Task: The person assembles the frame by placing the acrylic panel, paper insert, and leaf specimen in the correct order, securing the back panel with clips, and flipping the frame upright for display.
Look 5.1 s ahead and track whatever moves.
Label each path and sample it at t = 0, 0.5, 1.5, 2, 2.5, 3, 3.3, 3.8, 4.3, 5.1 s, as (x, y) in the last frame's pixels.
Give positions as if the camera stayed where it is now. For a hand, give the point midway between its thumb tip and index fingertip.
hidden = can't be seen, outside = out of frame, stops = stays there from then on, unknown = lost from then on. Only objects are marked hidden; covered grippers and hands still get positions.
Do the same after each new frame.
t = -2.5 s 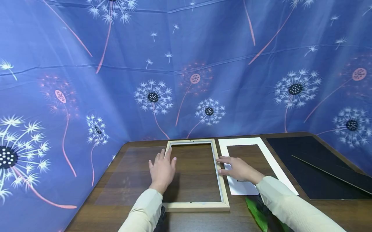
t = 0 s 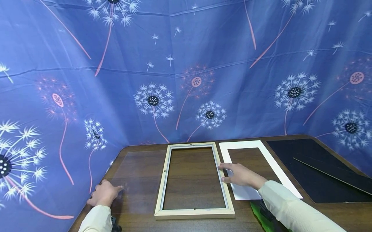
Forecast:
clear acrylic panel: (131, 179) (131, 179) (133, 180) (131, 182) (131, 177) (130, 173) (129, 171) (128, 169) (138, 158) (175, 162)
left hand: (115, 188) (110, 193) (110, 199) (106, 198) unknown

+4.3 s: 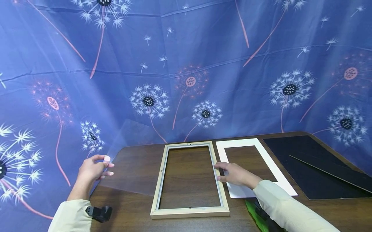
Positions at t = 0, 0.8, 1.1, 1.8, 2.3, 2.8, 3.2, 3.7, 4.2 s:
clear acrylic panel: (133, 158) (170, 162) (177, 166) (188, 174) stops
left hand: (109, 161) (144, 168) (153, 174) (165, 180) (166, 182) (166, 183) (165, 181) (166, 183) (167, 184)

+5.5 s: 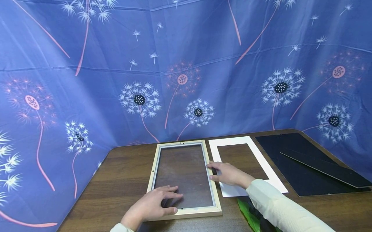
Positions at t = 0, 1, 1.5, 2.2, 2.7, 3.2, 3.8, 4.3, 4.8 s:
left hand: (183, 207) (153, 185) (156, 187) (159, 188) (159, 187) stops
right hand: (211, 174) (212, 174) (211, 174) (214, 174) (222, 168) (238, 163) (258, 159) (269, 160) (275, 168)

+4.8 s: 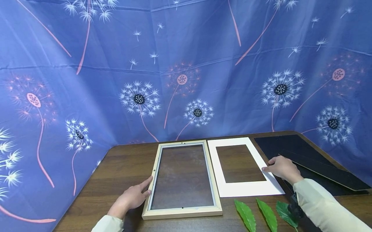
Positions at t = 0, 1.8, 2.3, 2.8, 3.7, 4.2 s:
white paper mat insert: (242, 164) hidden (244, 159) (248, 157) (236, 154) (226, 156)

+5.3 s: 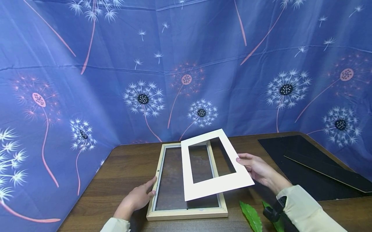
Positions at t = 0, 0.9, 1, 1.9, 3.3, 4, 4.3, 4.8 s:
white paper mat insert: (213, 162) (201, 167) (200, 167) (191, 167) (187, 172) (188, 175) (198, 173) (198, 173)
right hand: (239, 159) (228, 162) (227, 163) (218, 166) (215, 171) (217, 173) (218, 173) (222, 173)

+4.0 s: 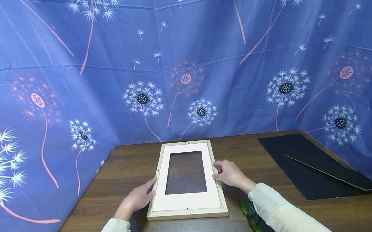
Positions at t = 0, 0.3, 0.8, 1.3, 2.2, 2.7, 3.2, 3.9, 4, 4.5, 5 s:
white paper mat insert: (187, 175) (198, 173) stops
light wooden picture frame: (187, 176) (186, 176) (191, 175) (195, 175) stops
right hand: (217, 172) (218, 173) (222, 172) (226, 172) (228, 172) (227, 170) (229, 167) (244, 167) (247, 171) (257, 185) (259, 201)

